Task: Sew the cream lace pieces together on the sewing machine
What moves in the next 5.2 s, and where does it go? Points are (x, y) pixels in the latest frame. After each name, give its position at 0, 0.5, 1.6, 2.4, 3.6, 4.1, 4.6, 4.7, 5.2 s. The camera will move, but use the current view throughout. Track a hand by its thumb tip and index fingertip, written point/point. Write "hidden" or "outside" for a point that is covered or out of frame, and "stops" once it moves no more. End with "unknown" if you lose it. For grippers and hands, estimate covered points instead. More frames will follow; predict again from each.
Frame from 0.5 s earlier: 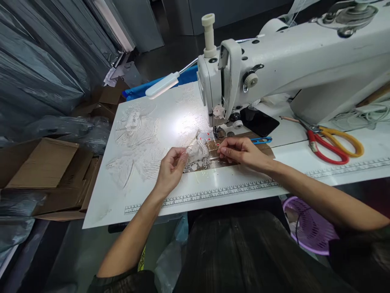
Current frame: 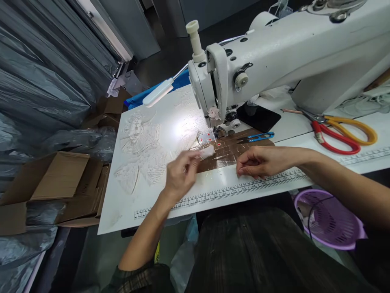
cream lace piece: (202, 151) (221, 165) (207, 148) (208, 156) (209, 158) (210, 157) (211, 157) (211, 156) (213, 154)
left hand: (202, 163)/(206, 160) (223, 158)/(218, 151) (205, 142)/(203, 139) (215, 163)/(212, 151) (206, 163)/(208, 157) (214, 155)/(215, 146) (212, 155)/(213, 143) (212, 154)/(213, 142) (214, 149)/(217, 138)
right hand: (240, 176)/(246, 180) (237, 157)/(238, 159) (219, 143)/(221, 145) (218, 141)/(220, 145) (288, 200)/(302, 211) (226, 155)/(216, 157) (224, 157)/(215, 155) (225, 156)/(215, 154) (227, 152)/(216, 151)

